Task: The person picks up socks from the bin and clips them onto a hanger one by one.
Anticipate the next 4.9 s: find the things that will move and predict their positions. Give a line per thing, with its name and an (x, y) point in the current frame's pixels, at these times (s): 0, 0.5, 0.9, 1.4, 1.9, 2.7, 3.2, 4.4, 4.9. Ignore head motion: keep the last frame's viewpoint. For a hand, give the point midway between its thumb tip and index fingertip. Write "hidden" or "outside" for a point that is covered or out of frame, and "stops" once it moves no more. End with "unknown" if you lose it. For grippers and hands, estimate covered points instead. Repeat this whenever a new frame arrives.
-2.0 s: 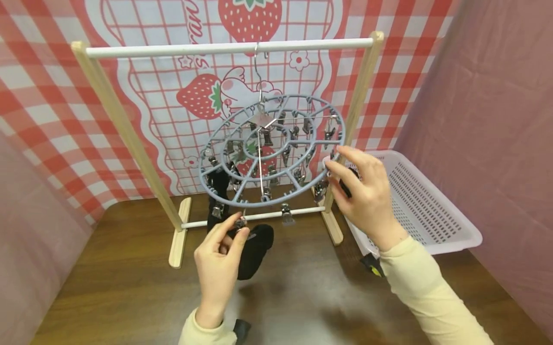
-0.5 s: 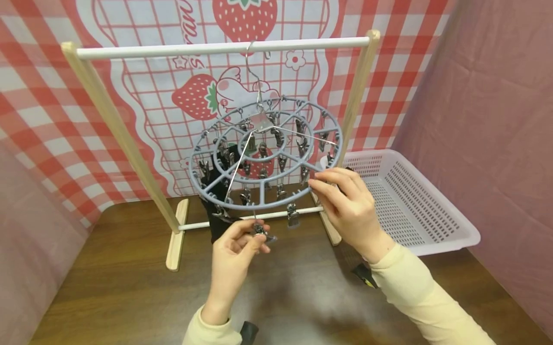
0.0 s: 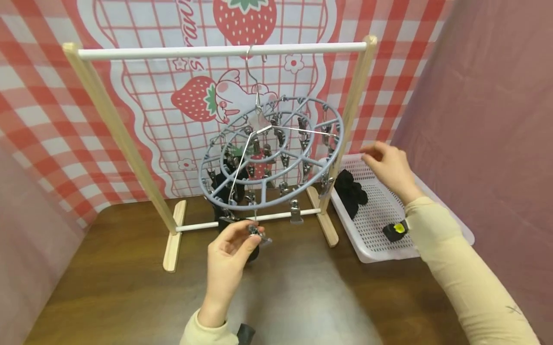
black sock: (353, 199) (350, 200) (351, 201) (360, 192) (363, 214) (360, 220) hidden (321, 247) (281, 258)
right hand: (366, 154) (356, 188) (352, 200) (366, 175) (358, 198) (359, 203) unknown

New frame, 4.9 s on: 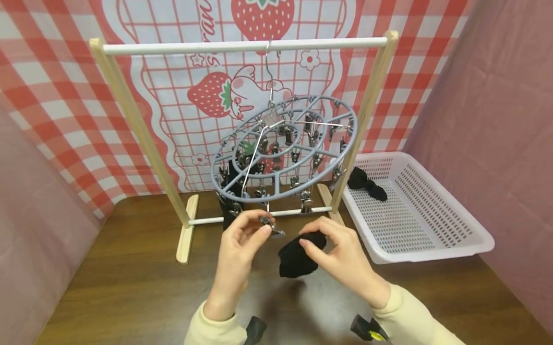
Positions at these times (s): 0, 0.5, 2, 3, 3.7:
round grey clip hanger: (283, 149) (285, 150) (282, 148) (260, 147) (258, 146)
black sock: (299, 256) (289, 264) (264, 252) (232, 215) (232, 215)
left hand: (276, 221) (279, 224) (260, 220) (267, 211) (277, 222)
right hand: (305, 238) (298, 239) (345, 158) (315, 191) (311, 195)

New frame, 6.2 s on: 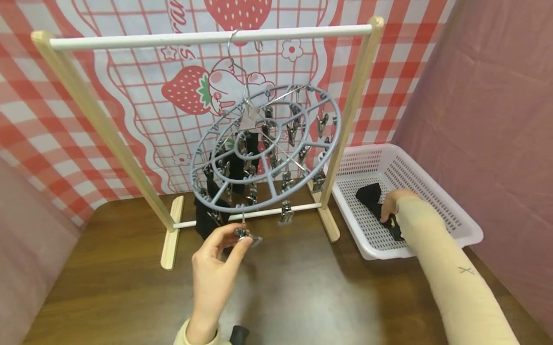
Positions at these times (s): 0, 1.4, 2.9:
black sock: (372, 200) (342, 245) hidden
right hand: (386, 210) (327, 224) unknown

